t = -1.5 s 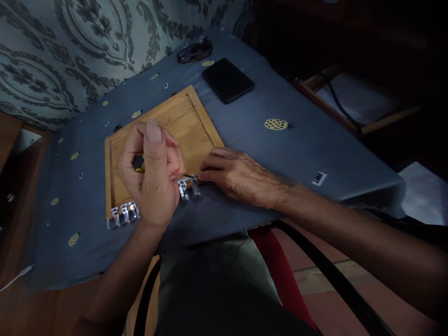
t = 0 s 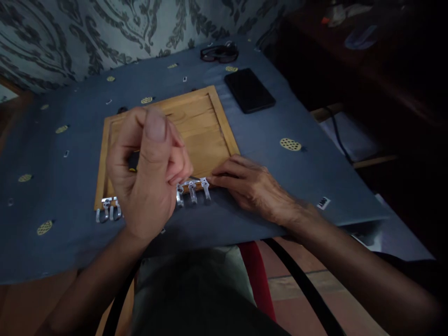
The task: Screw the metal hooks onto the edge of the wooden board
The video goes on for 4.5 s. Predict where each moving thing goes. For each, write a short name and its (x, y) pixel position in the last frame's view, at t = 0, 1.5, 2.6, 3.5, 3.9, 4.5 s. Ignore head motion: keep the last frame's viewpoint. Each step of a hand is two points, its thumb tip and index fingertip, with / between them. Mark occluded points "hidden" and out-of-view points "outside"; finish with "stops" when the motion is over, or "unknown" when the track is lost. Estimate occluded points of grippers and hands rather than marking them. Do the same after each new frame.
yellow and black screwdriver: (153, 167) hidden (224, 151) (181, 155) (192, 155) (195, 160)

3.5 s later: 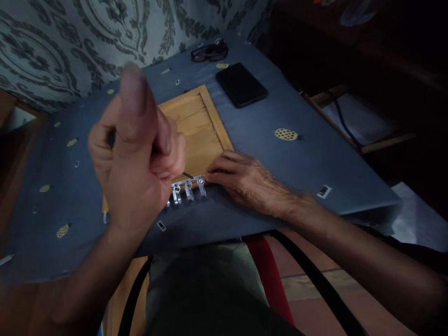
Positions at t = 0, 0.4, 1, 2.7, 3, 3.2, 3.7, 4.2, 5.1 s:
yellow and black screwdriver: (143, 155) (161, 154) (165, 159) (154, 155) (127, 144) (120, 149) (193, 119) (259, 165) (212, 158)
right hand: (214, 178)/(202, 183) (214, 178)/(202, 182) (215, 178)/(203, 183) (215, 178)/(201, 183) (215, 178)/(200, 182) (218, 174)/(199, 176) (173, 166)/(180, 142) (213, 162)/(210, 152) (184, 159)/(196, 178)

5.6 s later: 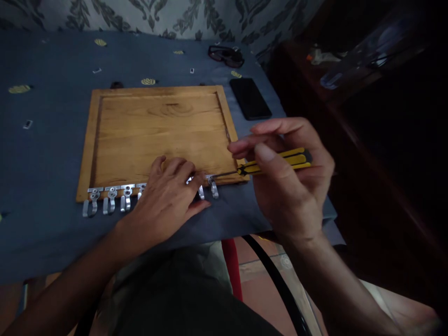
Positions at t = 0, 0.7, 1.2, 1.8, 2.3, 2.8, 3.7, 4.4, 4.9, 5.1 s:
yellow and black screwdriver: (266, 164) (258, 159) (248, 159) (245, 158) (239, 159) (241, 160) (245, 161) (251, 160) (299, 163) (290, 174)
right hand: (249, 144)/(250, 140) (305, 78)/(276, 152) (281, 68)/(249, 149) unknown

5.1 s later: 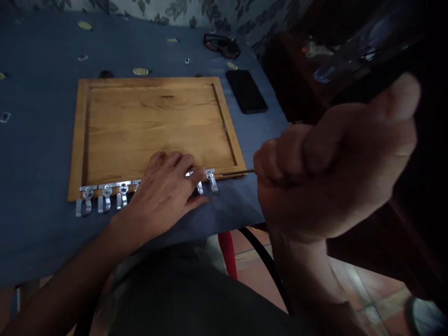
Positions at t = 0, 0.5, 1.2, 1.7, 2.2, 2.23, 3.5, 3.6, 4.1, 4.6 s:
yellow and black screwdriver: (298, 165) (324, 193) (305, 165) (275, 146) (259, 149) (259, 148) (223, 147) (230, 152) (230, 165) (227, 160)
left hand: (200, 194)/(201, 175) (209, 197)/(202, 174) (209, 190)/(201, 177) (207, 189)/(202, 176) (206, 190)/(200, 175) (206, 191)/(200, 174) (204, 189)/(200, 181) (205, 191)/(200, 180) stops

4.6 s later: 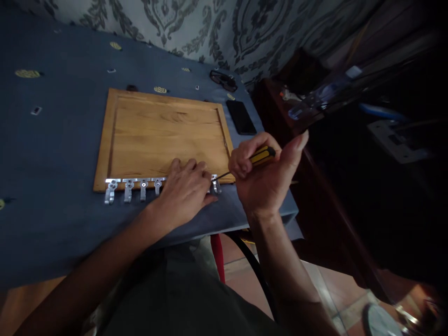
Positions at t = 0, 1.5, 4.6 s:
yellow and black screwdriver: (248, 162) (266, 166) hidden
left hand: (212, 193)/(205, 182) (260, 163)/(281, 154) unknown
right hand: (338, 119)/(250, 162) (213, 196)/(210, 175) (213, 194)/(215, 181)

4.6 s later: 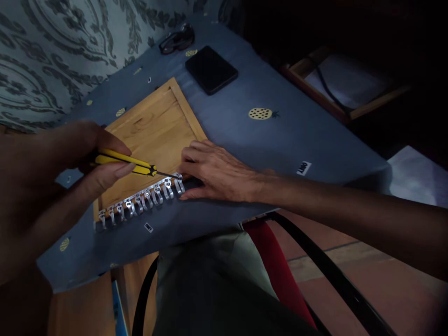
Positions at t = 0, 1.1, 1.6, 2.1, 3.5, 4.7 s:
yellow and black screwdriver: hidden hidden hidden (138, 161) (128, 163) (134, 157)

